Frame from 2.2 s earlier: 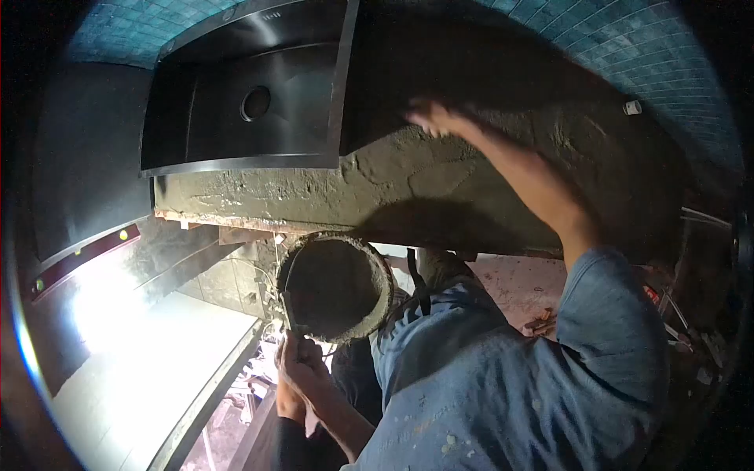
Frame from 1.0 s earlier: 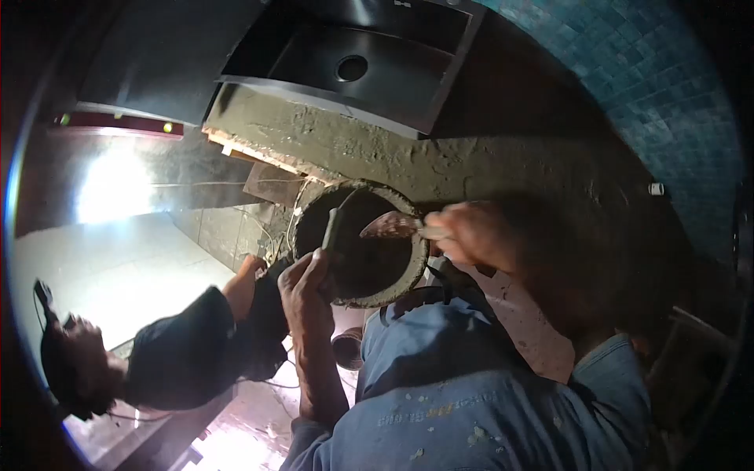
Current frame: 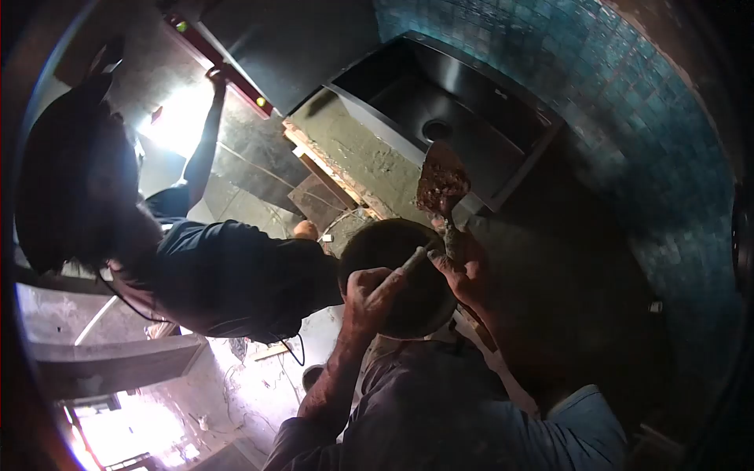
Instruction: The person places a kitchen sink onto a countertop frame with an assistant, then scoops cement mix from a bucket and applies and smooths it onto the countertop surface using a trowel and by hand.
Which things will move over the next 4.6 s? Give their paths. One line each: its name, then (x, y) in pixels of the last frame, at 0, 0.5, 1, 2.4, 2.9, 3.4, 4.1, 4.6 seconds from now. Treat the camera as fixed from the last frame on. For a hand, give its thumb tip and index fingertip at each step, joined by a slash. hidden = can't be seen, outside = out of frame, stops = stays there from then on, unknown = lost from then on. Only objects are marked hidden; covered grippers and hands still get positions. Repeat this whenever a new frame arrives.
cement bucket with wire handle: (398, 278) (389, 295) (379, 309) (387, 294) (326, 275) (293, 258) (273, 193) (257, 184)
pointed masonry trowel: (444, 198) (382, 200) (353, 200) (361, 192) (296, 158) (260, 134) (243, 122) (288, 191)
left hand: (401, 271)/(402, 288) (384, 289)/(387, 300) (361, 295)/(370, 302) (334, 266)/(347, 273) (320, 284)/(313, 261) (288, 266)/(280, 254) (265, 229)/(260, 229) (241, 207)/(239, 204)
right hand: (437, 255)/(439, 237) (405, 269)/(404, 256) (389, 288)/(381, 262) (391, 283)/(405, 277) (319, 251)/(330, 241) (281, 212)/(290, 201) (262, 147)/(263, 136) (292, 194)/(293, 187)

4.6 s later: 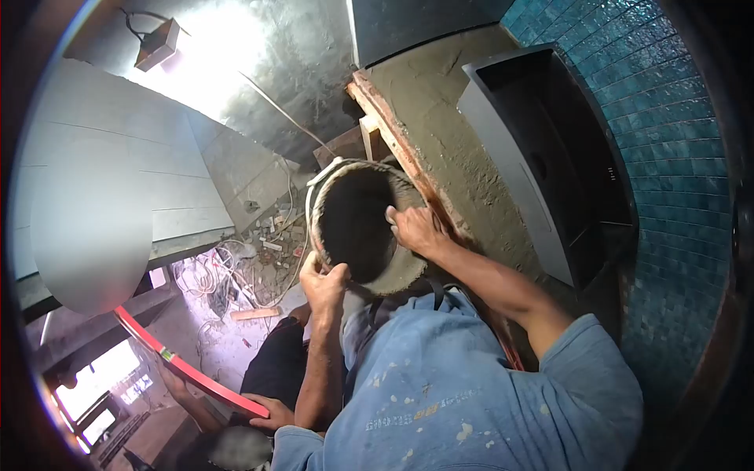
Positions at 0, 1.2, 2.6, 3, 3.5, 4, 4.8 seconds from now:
cement bucket with wire handle: (369, 227) (358, 177) (355, 185) stops
pointed masonry trowel: (390, 220) (404, 114) (481, 52) (486, 45) (478, 32) (466, 62) (438, 98)
left hand: (339, 263)/(336, 257) (319, 205)/(316, 198) (314, 206)/(312, 194) (311, 213)/(305, 203) (312, 203)/(306, 198) (310, 208)/(308, 194) (309, 212)/(309, 199)
right hand: (399, 229)/(399, 218) (419, 141)/(418, 135) (481, 46)/(482, 49) (484, 43)/(492, 49) (484, 29)/(481, 29) (458, 65)/(465, 68) (421, 107)/(418, 113)

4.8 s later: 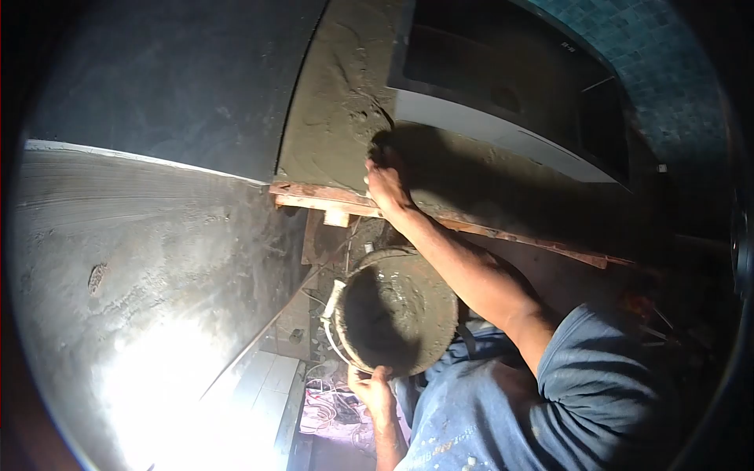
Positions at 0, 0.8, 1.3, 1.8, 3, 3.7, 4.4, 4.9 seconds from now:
cement bucket with wire handle: (395, 312) (442, 315) (457, 316) (447, 327) (468, 356) (428, 349) (410, 349) (403, 354)
pointed masonry trowel: (372, 137) (576, 213) (545, 205) (562, 212) (477, 330) (443, 310) (356, 115) (333, 139)
left hand: (385, 368)/(372, 359) (426, 378)/(411, 373) (434, 380)/(421, 373) (423, 388)/(409, 381) (438, 400)/(433, 394) (415, 401)/(403, 394) (422, 405)/(405, 400) (417, 410)/(402, 407)
right hand: (367, 164)/(369, 170) (586, 236)/(580, 227) (538, 225)/(529, 228) (559, 231)/(549, 232) (489, 341)/(479, 330) (498, 311)/(475, 295) (372, 131)/(379, 145) (354, 148)/(357, 145)

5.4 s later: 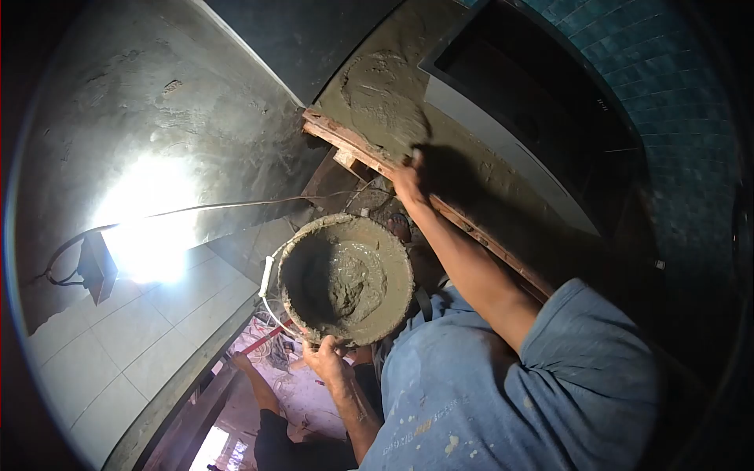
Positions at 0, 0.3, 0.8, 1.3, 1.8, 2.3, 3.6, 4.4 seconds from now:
cement bucket with wire handle: (346, 280) (344, 282) (344, 278) (348, 272) (357, 270) (379, 272) (455, 317) (423, 312)
pointed masonry trowel: (409, 139) (355, 113) (355, 85) (376, 92) (480, 181) (552, 254) (539, 273) (538, 245)
left hand: (331, 338)/(320, 328) (331, 339)/(320, 329) (332, 336)/(320, 326) (335, 332)/(322, 321) (329, 322)/(315, 308) (337, 317)/(327, 303) (415, 345)/(410, 333) (387, 346)/(382, 336)
right hand: (395, 156)/(407, 152) (367, 129)/(375, 117) (359, 96)/(363, 99) (369, 118)/(383, 106) (477, 206)/(489, 198) (548, 279)/(550, 270) (544, 304)/(553, 286) (522, 253)/(514, 256)

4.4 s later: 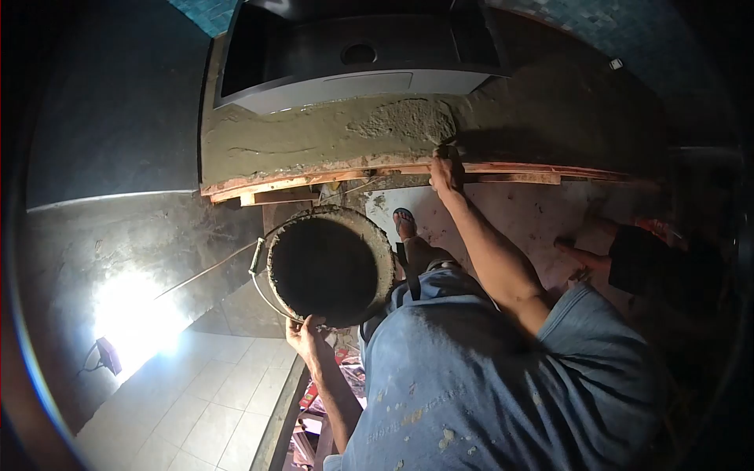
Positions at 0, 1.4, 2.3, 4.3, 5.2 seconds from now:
cement bucket with wire handle: (330, 268) (415, 286) (493, 228) (512, 233) (493, 253)
pointed masonry trowel: (441, 131) hidden (566, 117) (510, 18) (594, 101)
left hand: (311, 316)/(304, 309) (364, 346)/(355, 342) (482, 292)/(463, 287) (523, 297)/(495, 301) (489, 318)/(465, 309)
right hand: (428, 150)/(428, 159) (442, 247)/(443, 244) (602, 131)/(590, 125) (514, 16)/(518, 14) (598, 119)/(597, 126)

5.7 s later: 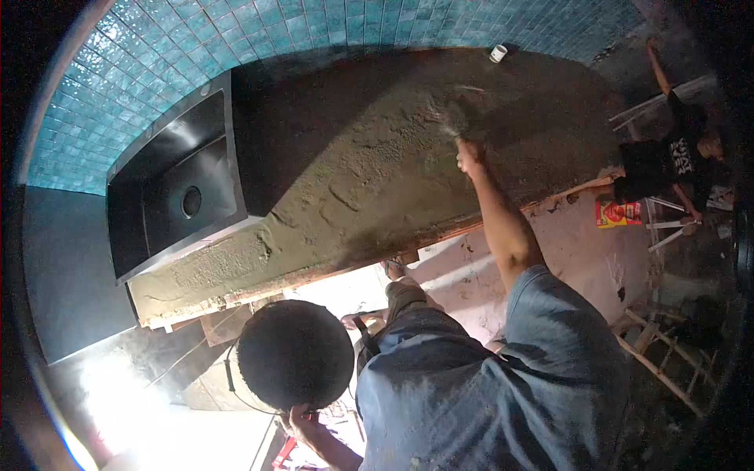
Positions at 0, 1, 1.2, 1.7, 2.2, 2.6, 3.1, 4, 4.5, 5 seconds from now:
cement bucket with wire handle: (295, 356) (252, 375) (230, 388) (194, 402) (191, 412) (185, 401) (194, 392) (214, 392) (213, 394) (220, 394)
pointed masonry trowel: (455, 125) (260, 346) (252, 358) (233, 383) (219, 403) (182, 390) (126, 287) (111, 222) (118, 224) (119, 228)
left hand: (298, 408)/(280, 407) (267, 405)/(261, 403) (241, 415)/(235, 411) (202, 422)/(200, 427) (199, 431)/(197, 433) (198, 425)/(195, 424) (206, 421)/(203, 420) (223, 421)/(223, 423) (221, 421)/(221, 423) (228, 422)/(230, 427)
right hand: (455, 141)/(457, 151) (270, 352)/(267, 347) (247, 342)/(240, 341) (233, 359)/(230, 355) (221, 402)/(220, 399) (189, 385)/(193, 382) (134, 296)/(137, 297) (114, 230)/(118, 230) (116, 223)/(119, 223) (122, 227)/(124, 226)

